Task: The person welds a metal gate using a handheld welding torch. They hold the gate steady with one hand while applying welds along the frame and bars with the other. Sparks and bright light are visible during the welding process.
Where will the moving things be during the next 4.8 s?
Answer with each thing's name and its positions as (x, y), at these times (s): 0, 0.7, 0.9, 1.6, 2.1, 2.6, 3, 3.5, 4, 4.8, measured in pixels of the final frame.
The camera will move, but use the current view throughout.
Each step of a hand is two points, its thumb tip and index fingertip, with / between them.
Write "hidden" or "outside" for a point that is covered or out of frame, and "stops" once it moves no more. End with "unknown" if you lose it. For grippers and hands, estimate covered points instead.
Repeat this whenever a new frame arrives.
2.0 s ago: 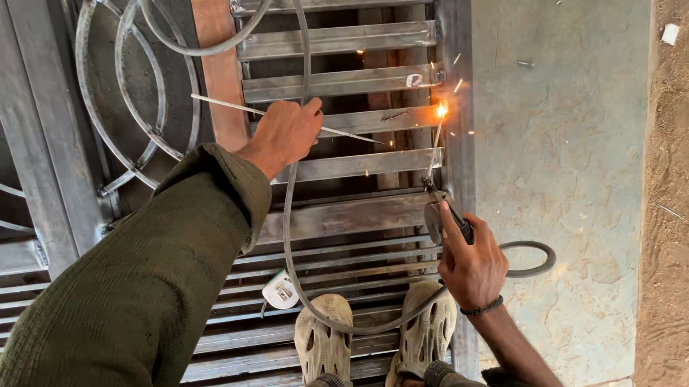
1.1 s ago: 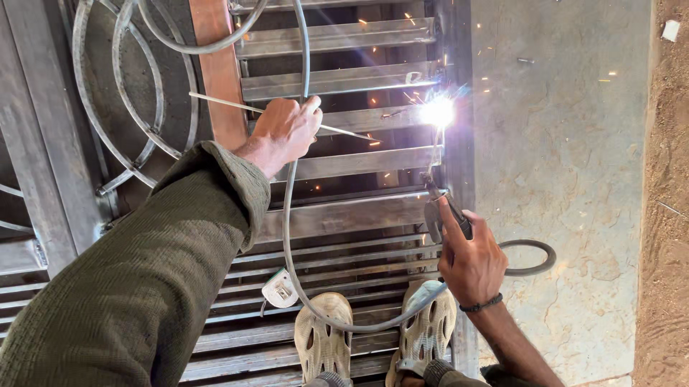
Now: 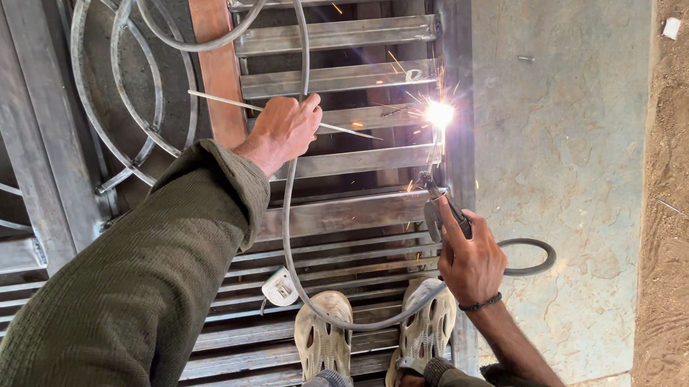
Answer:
black welding electrode holder: (442, 210) (444, 211) (444, 211) (448, 223) (446, 242) (447, 231) stops
right hand: (448, 236)/(443, 200) (452, 239)/(444, 202) (450, 236)/(444, 200) (453, 240)/(455, 211) (454, 257)/(468, 226) (455, 248)/(467, 218) (453, 247)/(466, 217) stops

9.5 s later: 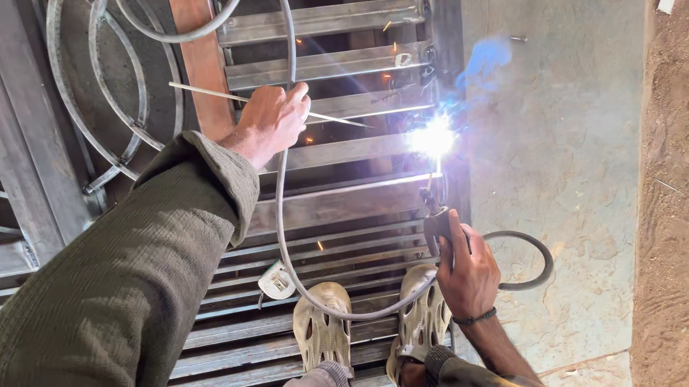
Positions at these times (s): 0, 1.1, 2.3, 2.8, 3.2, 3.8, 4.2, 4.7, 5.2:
black welding electrode holder: (438, 225) (437, 226) (436, 231) (503, 212) (489, 220) (481, 221) stops
thin welding rod: (271, 105) (272, 105) (273, 106) (272, 107) (265, 117) (273, 137) (271, 140) stops
gray welding cable: (282, 166) (283, 166) (282, 167) (282, 168) (278, 179) (288, 191) stops
left hand: (300, 125)/(292, 110) (301, 128)/(291, 112) (301, 129)/(293, 113) (301, 132)/(292, 117) (299, 137)/(291, 124) (306, 148)/(296, 135) (305, 154)/(301, 134) (307, 155)/(304, 131) (311, 153)/(303, 134)
right hand: (445, 240)/(454, 210) (444, 241)/(454, 212) (444, 248)/(456, 220) (512, 228)/(526, 200) (475, 259)/(496, 198) (470, 258)/(486, 200) (473, 260)/(487, 200) (479, 259)/(490, 202) (479, 259)/(488, 199)

